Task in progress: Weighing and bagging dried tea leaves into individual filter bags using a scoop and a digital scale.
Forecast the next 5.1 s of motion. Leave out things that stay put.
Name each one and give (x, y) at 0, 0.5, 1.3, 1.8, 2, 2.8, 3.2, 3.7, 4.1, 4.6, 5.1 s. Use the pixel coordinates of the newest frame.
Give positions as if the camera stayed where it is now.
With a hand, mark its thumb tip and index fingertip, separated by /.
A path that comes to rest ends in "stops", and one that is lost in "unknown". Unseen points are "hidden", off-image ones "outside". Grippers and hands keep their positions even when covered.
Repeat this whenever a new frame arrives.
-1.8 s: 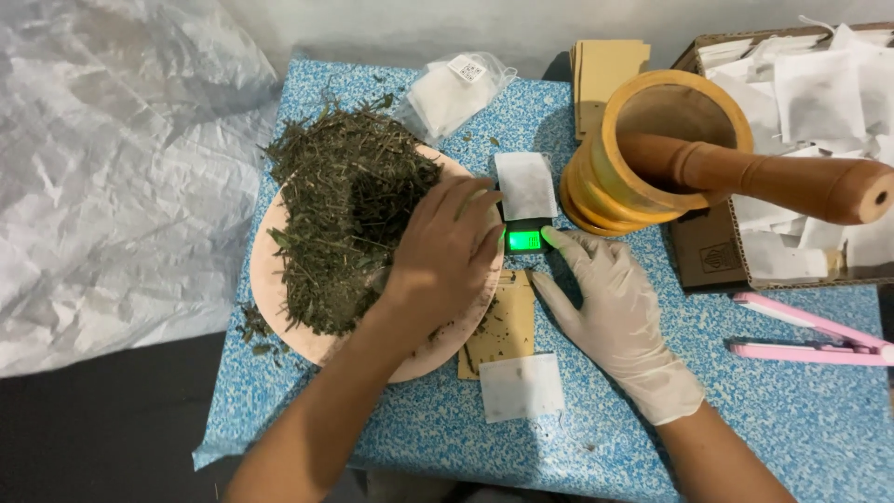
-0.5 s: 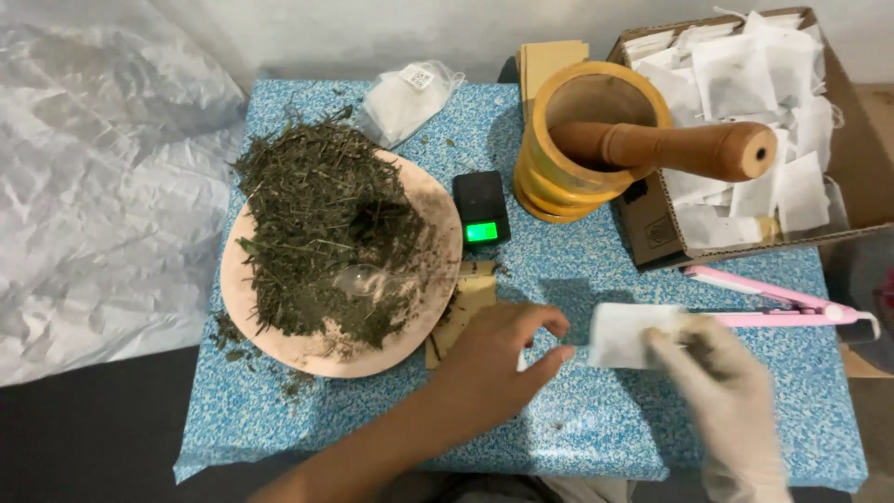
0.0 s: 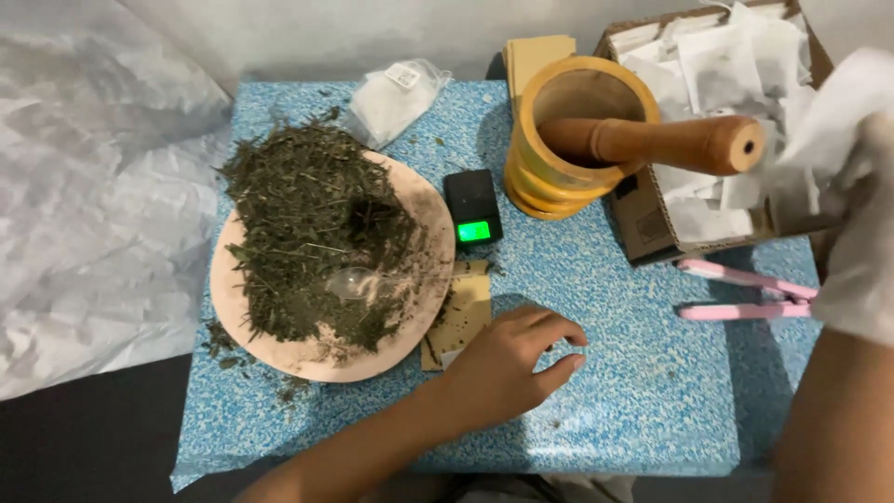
white filter tea bag: (842, 112) (824, 113) (800, 114) (800, 114) (800, 114) hidden hidden hidden hidden hidden hidden
white filter tea bag: (453, 361) (453, 361) (453, 361) (453, 361) (453, 361) (453, 361) (455, 387) (479, 341) (471, 273) (470, 270) (465, 312)
left hand: (580, 361)/(584, 344) (563, 339)/(572, 327) (566, 326)/(572, 317) (560, 356)/(566, 344) (554, 362)/(560, 352) (486, 291)/(497, 270) (413, 237)/(407, 208) (539, 325)/(536, 332) (524, 299)/(496, 306) (521, 305)/(510, 298) (532, 337)/(541, 312)

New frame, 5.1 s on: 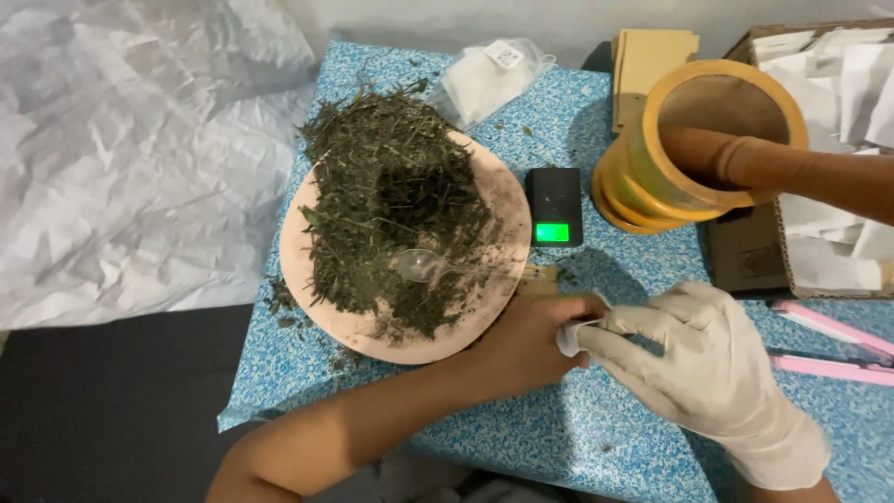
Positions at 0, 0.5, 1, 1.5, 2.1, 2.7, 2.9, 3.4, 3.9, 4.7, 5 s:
white filter tea bag: (576, 335) (507, 336) (303, 203) (295, 205) (312, 209) (297, 204) (248, 198) (354, 339) (383, 330) (360, 320) (373, 336)
clear plastic spoon: (439, 265) (439, 265) (435, 267) (409, 274) (448, 259) (430, 276) (428, 234) (468, 244) (452, 275) (456, 285) (466, 295)
left hand: (600, 355)/(615, 331) (568, 323)/(555, 306) (377, 180)/(368, 181) (364, 184)/(359, 178) (383, 191)/(373, 182) (372, 180)/(351, 169) (317, 172)/(309, 170) (383, 340)/(390, 320) (400, 343)/(414, 310) (389, 328)/(395, 290) (388, 354)/(405, 321)
right hand: (594, 342)/(579, 329) (561, 344)/(554, 309) (452, 270)/(462, 262) (448, 265)/(412, 263) (456, 288)/(450, 274) (435, 275)/(436, 264) (433, 262)/(439, 226) (492, 252)/(507, 256) (486, 295)/(461, 263) (475, 304)/(476, 281) (484, 288)/(507, 291)

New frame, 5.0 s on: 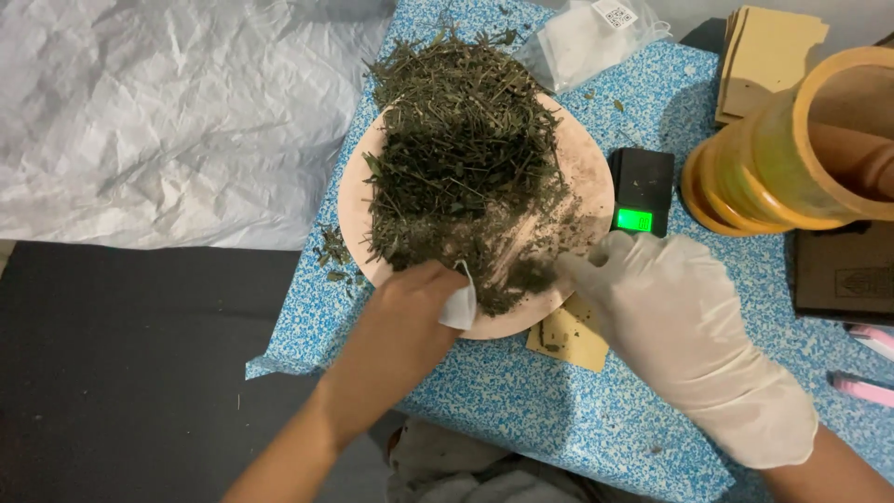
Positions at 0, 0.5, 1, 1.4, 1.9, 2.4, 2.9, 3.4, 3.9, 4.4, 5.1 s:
white filter tea bag: (458, 302) (483, 297) (525, 271) (544, 269) (556, 278) (570, 264) (656, 185) (663, 146) (645, 166) (654, 161) (654, 161)
clear plastic spoon: (545, 271) (533, 275) (582, 263) (588, 262) (609, 264) (633, 268) (672, 331) (660, 317) (658, 314) (656, 323) (641, 328)
left hand: (446, 322)/(469, 290) (488, 301)/(493, 273) (558, 292)/(529, 252) (553, 283)/(551, 250) (585, 280)/(583, 252) (587, 282)/(587, 248) (708, 142)/(699, 163) (714, 113)/(683, 135) (680, 116)/(661, 115) (653, 149)/(637, 116) (642, 138)/(624, 114)
right hand: (568, 266)/(596, 273) (559, 291)/(541, 263) (632, 290)/(621, 252) (619, 277)/(642, 256) (669, 258)/(667, 304) (785, 257)/(773, 302) (734, 362)/(731, 342) (718, 337)/(713, 325) (711, 334)/(709, 318) (698, 342)/(695, 323) (678, 345)/(675, 326)

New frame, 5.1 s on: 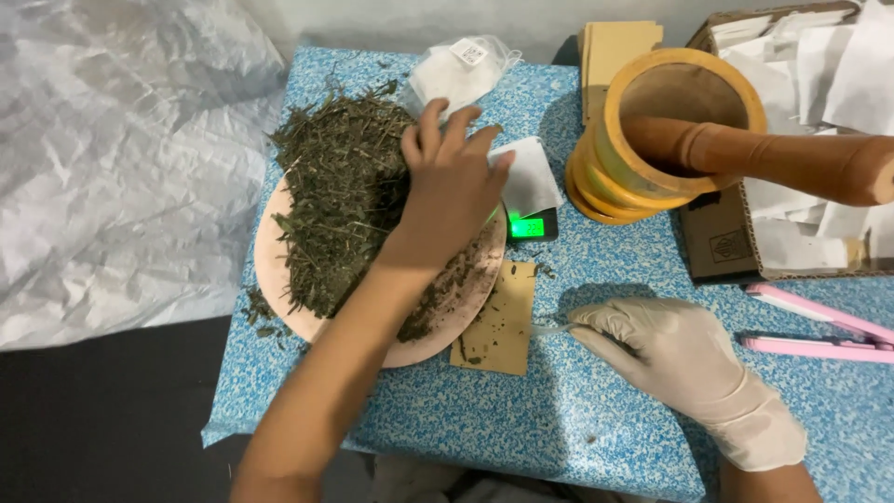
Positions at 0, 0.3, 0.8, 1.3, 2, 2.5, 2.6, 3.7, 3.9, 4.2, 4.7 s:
white filter tea bag: (525, 176) (535, 182) (500, 172) (623, 261) outside outside outside hidden hidden hidden hidden
clear plastic spoon: (556, 327) (560, 333) (470, 282) (458, 273) (441, 260) stops
left hand: (511, 157)/(495, 138) (505, 157)/(500, 171) (496, 153)/(497, 143) (603, 270)/(610, 234) (707, 322)/(700, 314) (689, 329)/(689, 320) (689, 332)/(690, 324) (396, 294)/(408, 262) (254, 279)/(253, 258) (255, 281)/(239, 252) (274, 338)/(266, 314)
right hand: (574, 339)/(573, 321) (577, 343)/(576, 326) (511, 318)/(492, 286) (614, 308)/(648, 251) outside outside outside (495, 308)/(487, 270) (416, 333)/(397, 294) (400, 349)/(386, 318) (414, 347)/(398, 315)

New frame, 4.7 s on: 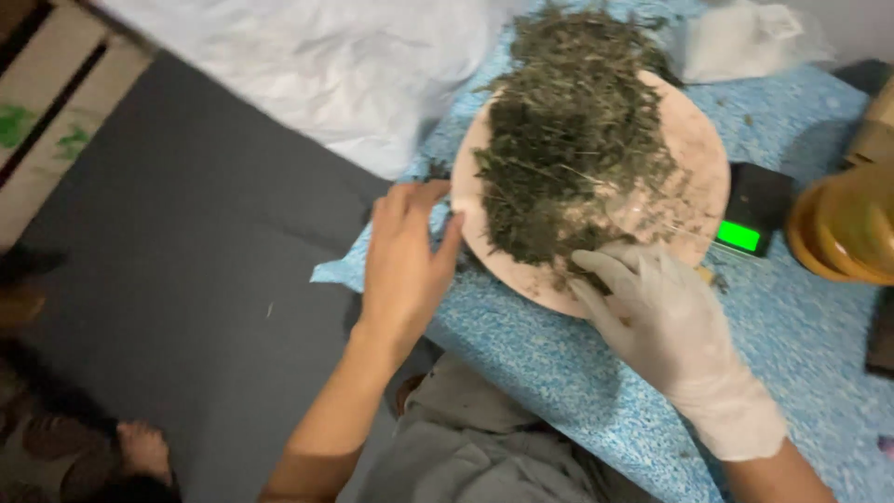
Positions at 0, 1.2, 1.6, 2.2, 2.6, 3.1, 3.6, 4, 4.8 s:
left hand: (466, 217)/(459, 191) (516, 227)/(526, 213) (518, 226)/(525, 210) (512, 232)/(515, 213) (547, 233)/(546, 235) (517, 221)/(541, 225) (503, 204)/(525, 188) (524, 209)/(534, 204) (524, 203)/(531, 197)
right hand: (580, 289)/(582, 253) (526, 241)/(537, 222) (591, 255)/(596, 240) (543, 222)/(545, 216) (610, 241)/(615, 231) (629, 259)/(648, 258) (563, 234)/(570, 212) (559, 232)/(570, 237) (575, 269)/(564, 262)

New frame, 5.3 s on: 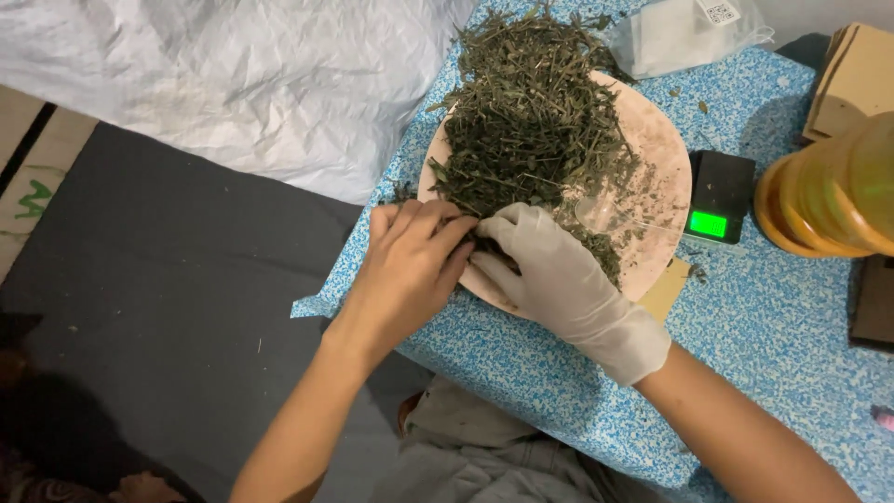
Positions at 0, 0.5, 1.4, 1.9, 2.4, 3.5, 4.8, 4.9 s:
left hand: (468, 246)/(475, 228) (459, 236)/(466, 224) (463, 243)/(462, 228) (448, 218)/(449, 209) (451, 219)/(449, 200) (482, 207)/(493, 198) (515, 237)/(550, 235) (520, 232)/(550, 239)
right hand: (473, 258)/(479, 235) (556, 265)/(565, 262) (518, 264)/(521, 258) (474, 253)/(475, 229) (477, 255)/(468, 233) (533, 251)/(520, 247) (584, 227)/(578, 211) (583, 229)/(578, 210)

